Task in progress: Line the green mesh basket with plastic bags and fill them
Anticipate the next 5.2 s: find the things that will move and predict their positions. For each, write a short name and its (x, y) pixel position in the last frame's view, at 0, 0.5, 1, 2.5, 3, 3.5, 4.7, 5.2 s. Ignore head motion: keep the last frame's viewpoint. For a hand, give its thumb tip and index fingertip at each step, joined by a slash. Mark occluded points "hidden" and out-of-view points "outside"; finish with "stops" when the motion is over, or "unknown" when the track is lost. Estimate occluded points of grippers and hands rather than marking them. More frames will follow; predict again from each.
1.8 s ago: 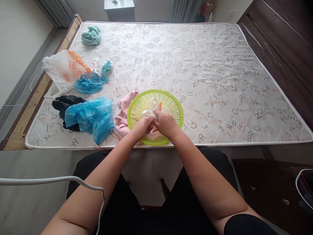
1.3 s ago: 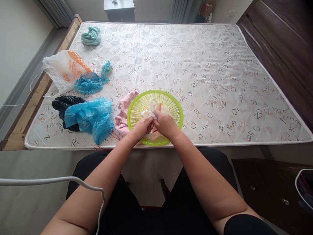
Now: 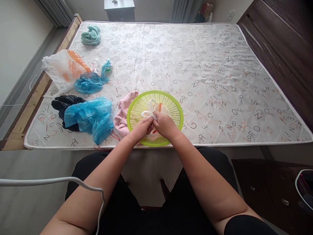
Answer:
left hand: (155, 115)/(151, 128) (155, 115)/(151, 128) (155, 116)/(152, 128) (143, 108)/(142, 115) (157, 122)/(156, 117) (156, 118)/(154, 120) (148, 113)/(139, 108) (150, 114)/(150, 124)

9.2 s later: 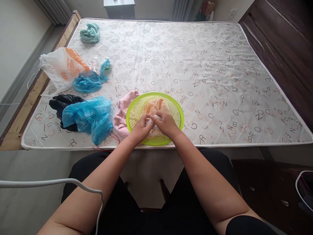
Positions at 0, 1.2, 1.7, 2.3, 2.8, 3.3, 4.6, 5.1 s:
left hand: (156, 121)/(153, 119) (156, 122)/(153, 120) (154, 118)/(152, 120) (154, 122)/(150, 119) (152, 124)/(154, 117) (152, 124)/(154, 118) (149, 118)/(151, 119) (146, 116)/(147, 117)
right hand: (151, 116)/(154, 120) (151, 116)/(153, 119) (152, 114)/(156, 119) (158, 108)/(160, 114) (159, 106)/(161, 112) (156, 111)/(156, 115) (160, 107)/(161, 113) (164, 109)/(160, 110)

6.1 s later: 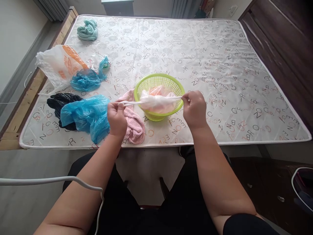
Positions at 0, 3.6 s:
green mesh basket: (159, 96) (164, 131)
white and orange plastic bag: (157, 101) (106, 121)
left hand: (122, 102)/(121, 105) (146, 124)/(144, 114)
right hand: (184, 98)/(182, 100) (149, 147)/(152, 149)

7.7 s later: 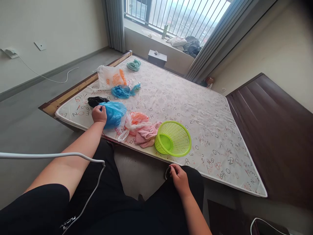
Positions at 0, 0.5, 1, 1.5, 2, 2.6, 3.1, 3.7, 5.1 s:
blue bag with red drawstring: (113, 114) (120, 135) (146, 211) outside outside (175, 186) (163, 164) (162, 169) (172, 172)
left hand: (104, 107)/(105, 108) (112, 129)/(117, 130) (136, 158)/(135, 151) (169, 216)/(167, 206) (164, 190)/(157, 189) (162, 175)/(158, 159) (134, 142)/(140, 139) (154, 146)/(154, 142) (146, 150)/(150, 142)
right hand: (171, 166)/(169, 167) (163, 169)/(161, 165) (153, 190)/(152, 188) (180, 197)/(178, 188) (168, 190)/(168, 181) (174, 163)/(171, 163) (198, 158)/(194, 159) (174, 148)/(171, 148) (186, 162)/(185, 155)

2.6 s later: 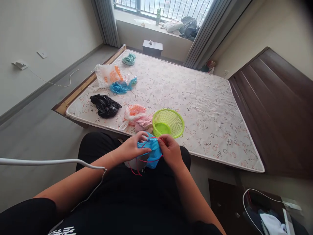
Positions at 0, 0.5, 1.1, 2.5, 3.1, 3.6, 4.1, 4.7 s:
blue bag with red drawstring: (151, 149) (144, 137) (143, 140) (156, 145) (147, 144) (150, 143) (149, 143) (145, 145)
left hand: (149, 149)/(147, 138) (127, 127)/(133, 125) (142, 127)/(143, 126) (141, 135)/(144, 129) (142, 131)/(145, 130) (133, 129)/(136, 129) (142, 135)/(142, 133) (150, 147)/(151, 139)
right hand: (158, 139)/(157, 140) (179, 134)/(178, 137) (161, 129)/(159, 130) (171, 139)/(171, 134) (160, 142)/(162, 129) (175, 137)/(172, 135) (171, 134)/(174, 133) (148, 137)/(148, 141)

